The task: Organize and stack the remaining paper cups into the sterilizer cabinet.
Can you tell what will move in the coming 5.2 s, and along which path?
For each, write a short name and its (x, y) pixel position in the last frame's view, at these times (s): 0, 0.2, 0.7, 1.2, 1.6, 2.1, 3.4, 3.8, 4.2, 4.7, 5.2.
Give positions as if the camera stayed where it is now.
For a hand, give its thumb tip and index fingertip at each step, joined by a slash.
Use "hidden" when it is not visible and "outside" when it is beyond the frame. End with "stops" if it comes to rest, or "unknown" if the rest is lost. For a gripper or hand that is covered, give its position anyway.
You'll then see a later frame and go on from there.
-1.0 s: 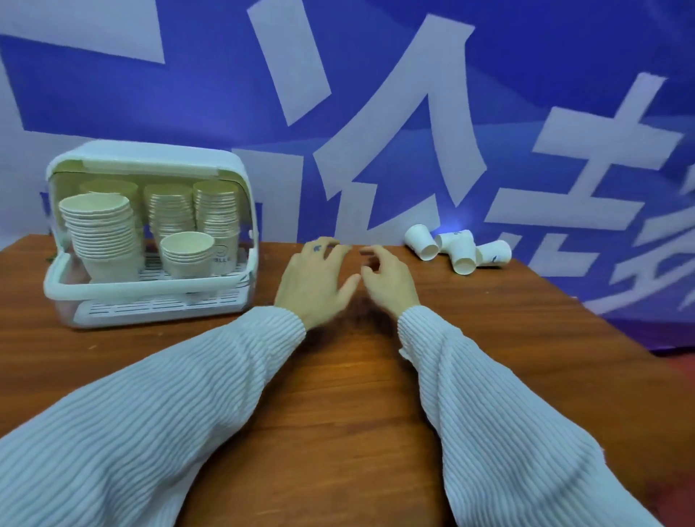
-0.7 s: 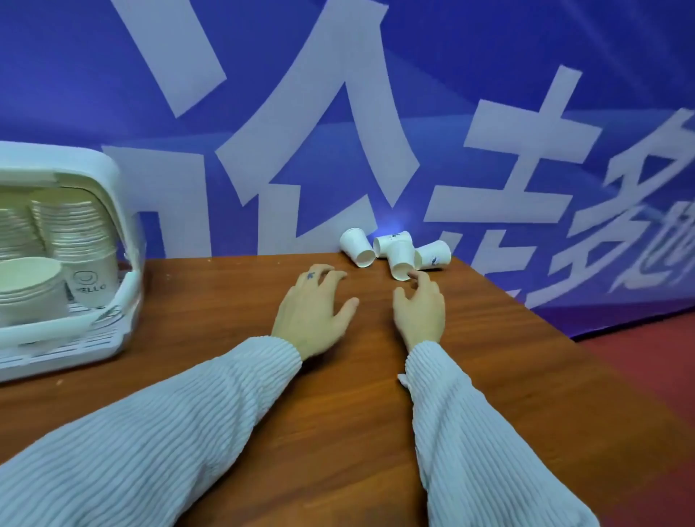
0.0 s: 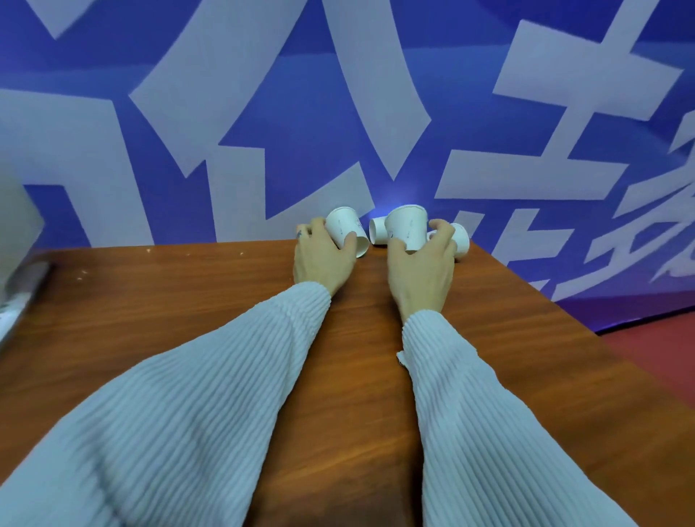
white paper cup: (346, 229) (346, 227) (334, 217) (191, 241) outside outside outside stops
white paper cup with blue logo: (407, 228) (404, 225) (409, 223) (274, 310) outside outside hidden hidden hidden hidden hidden
white paper cup with percent sign: (379, 230) (379, 230) (379, 230) (379, 230) (379, 230) (379, 230) (379, 230) (379, 230) (379, 230) (379, 230) (407, 231)
white paper cup with blue logo: (458, 240) (458, 240) (458, 240) (458, 240) (458, 240) (458, 240) (458, 240) (458, 240) (458, 240) (458, 240) (431, 253)
left hand: (351, 233)/(326, 226) (361, 219)/(317, 222) (351, 228)/(324, 225) (224, 271)/(165, 209) outside outside outside (291, 286)/(274, 243) (392, 270)/(374, 240) (404, 262)/(397, 217) (399, 246)/(388, 225)
right hand: (398, 243)/(426, 226) (401, 239)/(443, 209) (413, 251)/(448, 219) (247, 296)/(312, 251) outside outside outside/(16, 247) (333, 293)/(348, 262) (463, 267)/(467, 246) (454, 237)/(482, 222) (454, 250)/(456, 236)

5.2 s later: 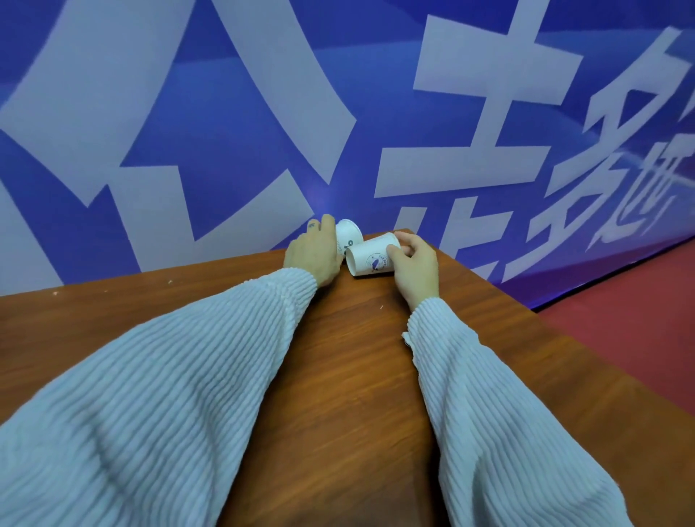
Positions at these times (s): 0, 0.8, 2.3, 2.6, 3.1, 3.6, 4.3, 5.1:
white paper cup with percent sign: (346, 236) (226, 287) hidden hidden outside outside outside outside
white paper cup with blue logo: (374, 255) (329, 331) outside outside hidden hidden hidden hidden
left hand: (341, 252)/(328, 232) (229, 335)/(199, 291) unknown
right hand: (395, 249)/(396, 235) (366, 334)/(369, 314) outside outside outside outside outside outside

